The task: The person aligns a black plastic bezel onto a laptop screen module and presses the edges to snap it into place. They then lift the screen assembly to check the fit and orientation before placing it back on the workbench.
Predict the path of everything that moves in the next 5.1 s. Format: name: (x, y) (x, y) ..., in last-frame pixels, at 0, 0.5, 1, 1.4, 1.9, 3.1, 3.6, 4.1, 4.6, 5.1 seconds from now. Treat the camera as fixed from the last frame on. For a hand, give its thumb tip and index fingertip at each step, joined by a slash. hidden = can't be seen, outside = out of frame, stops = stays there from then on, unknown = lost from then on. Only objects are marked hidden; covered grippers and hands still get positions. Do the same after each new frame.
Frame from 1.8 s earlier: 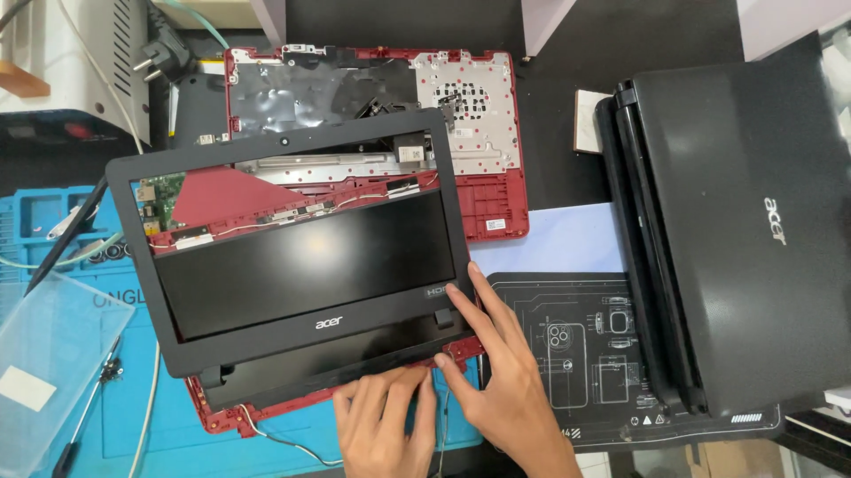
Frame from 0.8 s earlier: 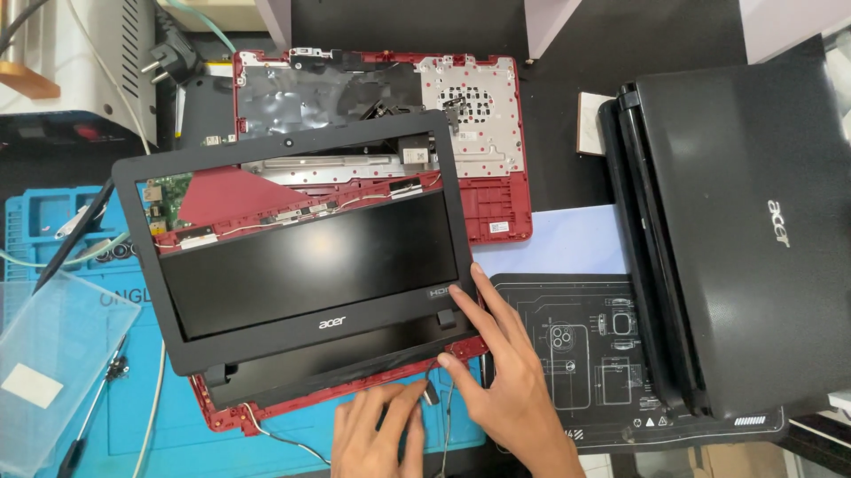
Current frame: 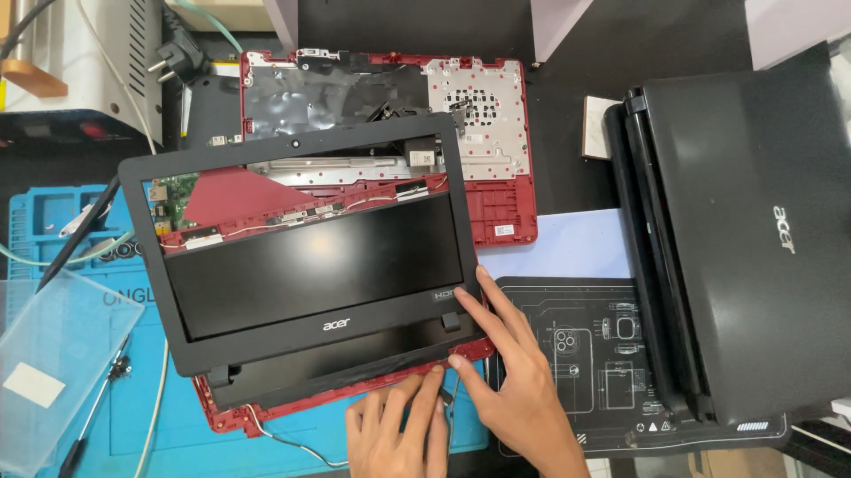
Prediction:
left hand: (439, 405)/(435, 367) (445, 406)/(438, 364) (451, 407)/(438, 359) (445, 411)/(436, 366) (453, 401)/(438, 359) (446, 377)/(432, 376) (439, 378)/(428, 376) (438, 370)/(430, 359) (434, 379)/(434, 361) (437, 377)/(426, 361)

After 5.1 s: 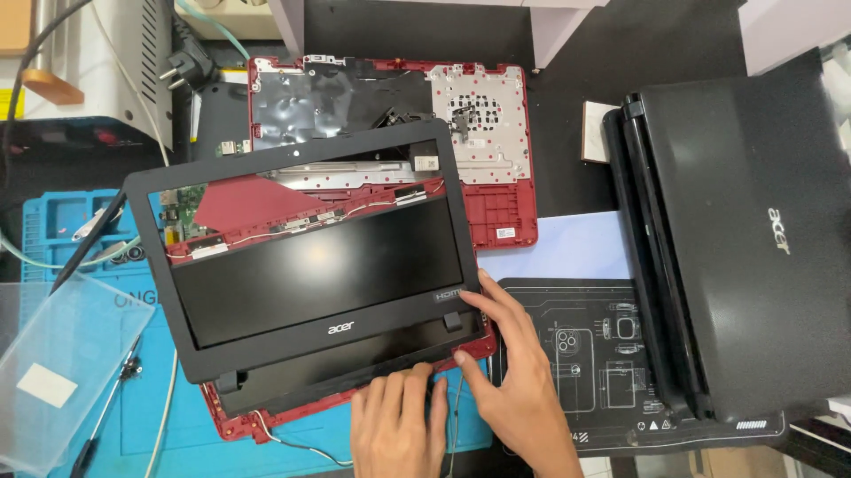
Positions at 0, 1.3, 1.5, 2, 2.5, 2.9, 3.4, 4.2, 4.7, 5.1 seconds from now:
left hand: (438, 379)/(427, 363) (424, 376)/(416, 368) (427, 378)/(420, 367) (429, 387)/(423, 372) (419, 395)/(407, 375) (418, 402)/(405, 382) (420, 409)/(409, 389) (445, 405)/(434, 364) (439, 409)/(435, 363) (440, 414)/(435, 364)
right hand: (460, 356)/(465, 293) (443, 361)/(454, 295) (442, 360)/(455, 294) (437, 360)/(452, 293) (439, 362)/(457, 296) (451, 354)/(459, 296) stops

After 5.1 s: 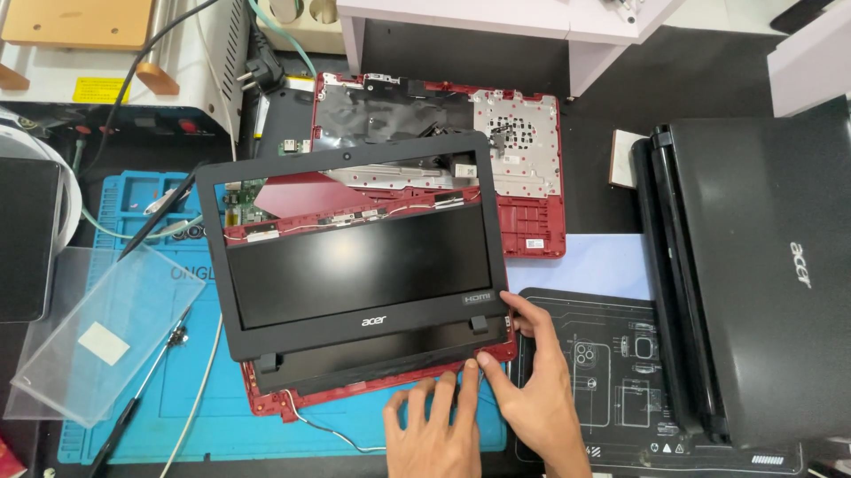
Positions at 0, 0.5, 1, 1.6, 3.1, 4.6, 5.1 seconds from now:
black plastic Acer screen bezel: (355, 242) (366, 239) (368, 243) (379, 191) (394, 79) (411, 154) (398, 133)
laptop screen module with red back cover: (367, 299) (371, 296) (373, 295) (377, 260) (398, 139) (400, 160) (401, 158)
left hand: (467, 414)/(467, 364) (331, 349)/(286, 322) (276, 325)/(219, 296) (249, 272)/(193, 232) (249, 145)/(232, 140) (230, 161)/(257, 167) (215, 166)/(239, 171)
right hand: (479, 356)/(507, 294) (490, 354)/(521, 282) (504, 306)/(515, 269) (516, 297)/(523, 261) (573, 187)/(573, 132) (588, 169)/(572, 134) (582, 162)/(589, 114)

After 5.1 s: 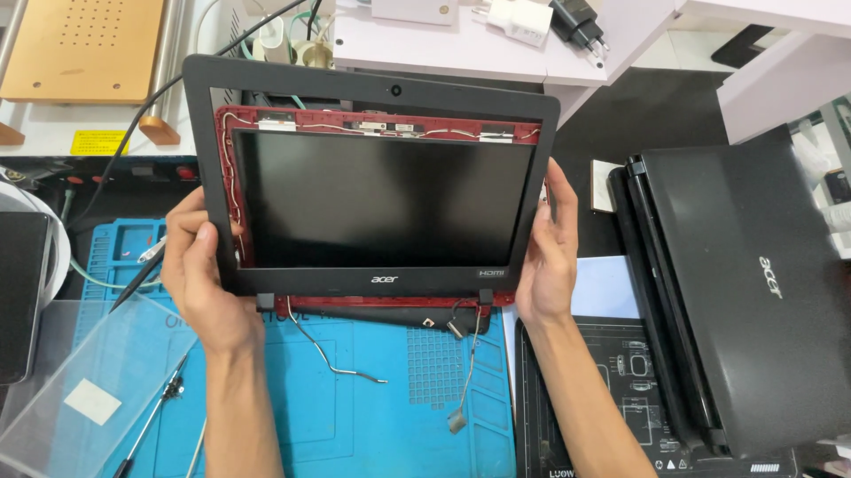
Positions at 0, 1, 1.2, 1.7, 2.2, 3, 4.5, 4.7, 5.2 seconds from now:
black plastic Acer screen bezel: (378, 187) (376, 191) (377, 191) (375, 192) (376, 191) (376, 194) (389, 210) (387, 213) (380, 240)
laptop screen module with red back cover: (382, 210) (379, 213) (380, 213) (379, 214) (380, 213) (380, 216) (386, 244) stops
left hand: (205, 227)/(228, 230) (206, 234)/(234, 240) (207, 235)/(235, 240) (207, 234)/(236, 239) (207, 234)/(236, 240) (207, 233)/(237, 241) (224, 238)/(248, 250) (219, 242)/(243, 252) (222, 273)/(245, 284)
right hand: (543, 205)/(544, 164) (539, 206)/(543, 162) (539, 206)/(545, 161) (538, 207)/(543, 162) (538, 207)/(544, 162) (537, 208)/(541, 163) (537, 212)/(518, 196) (532, 211)/(519, 195) (538, 211)/(520, 190)

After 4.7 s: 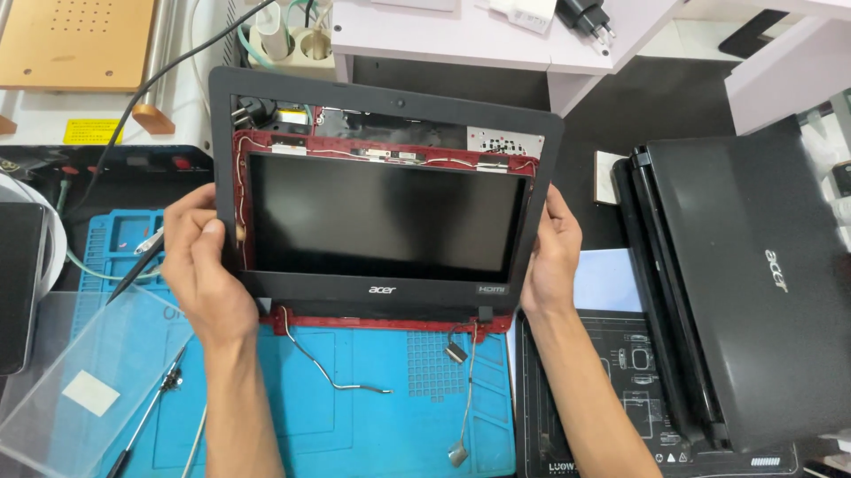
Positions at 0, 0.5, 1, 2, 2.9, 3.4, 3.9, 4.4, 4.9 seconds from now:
black plastic Acer screen bezel: (386, 199) (378, 227) (383, 227) (387, 226) (389, 237) (387, 235) (387, 236) (388, 236) (382, 227)
left hand: (211, 229)/(237, 240) (216, 261)/(240, 272) (231, 258)/(241, 255) (247, 174)/(227, 142) (239, 188)/(239, 173) (239, 187)/(239, 171) (237, 187)/(236, 173) (237, 187)/(237, 173) (230, 184)/(228, 170)
right hand: (536, 197)/(522, 180) (543, 196)/(523, 174) (530, 201)/(523, 175) (516, 204)/(542, 146) (537, 195)/(530, 150) (538, 188)/(525, 154) (539, 189)/(524, 166) (539, 190)/(524, 166) (508, 243)/(507, 205)

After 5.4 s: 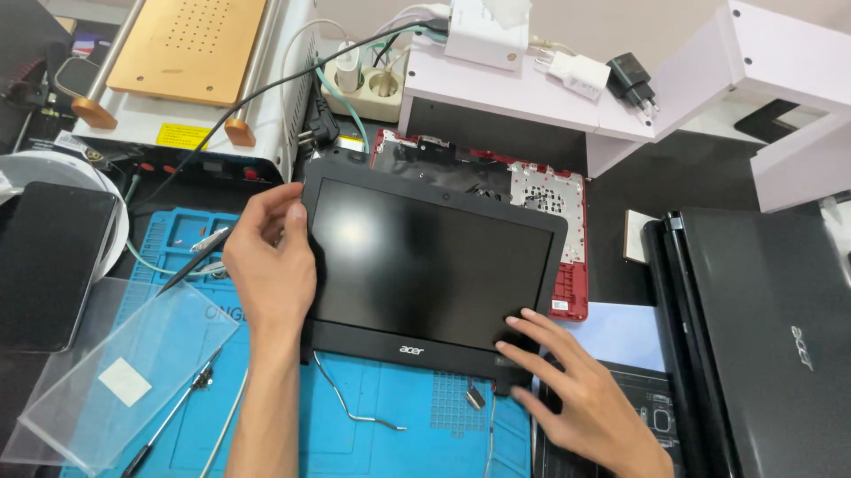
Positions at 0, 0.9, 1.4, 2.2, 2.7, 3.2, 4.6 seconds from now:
left hand: (299, 209)/(296, 189) (483, 409)/(462, 384) (489, 407)/(482, 387) (505, 412)/(511, 394) (503, 412)/(508, 381) (504, 417)/(512, 385) (505, 405)/(505, 389)
right hand: (511, 405)/(496, 347) (521, 385)/(526, 347) (546, 384)/(538, 352) (545, 378)/(539, 349) (544, 377)/(537, 351) (546, 382)/(536, 353) (536, 381)/(533, 353)

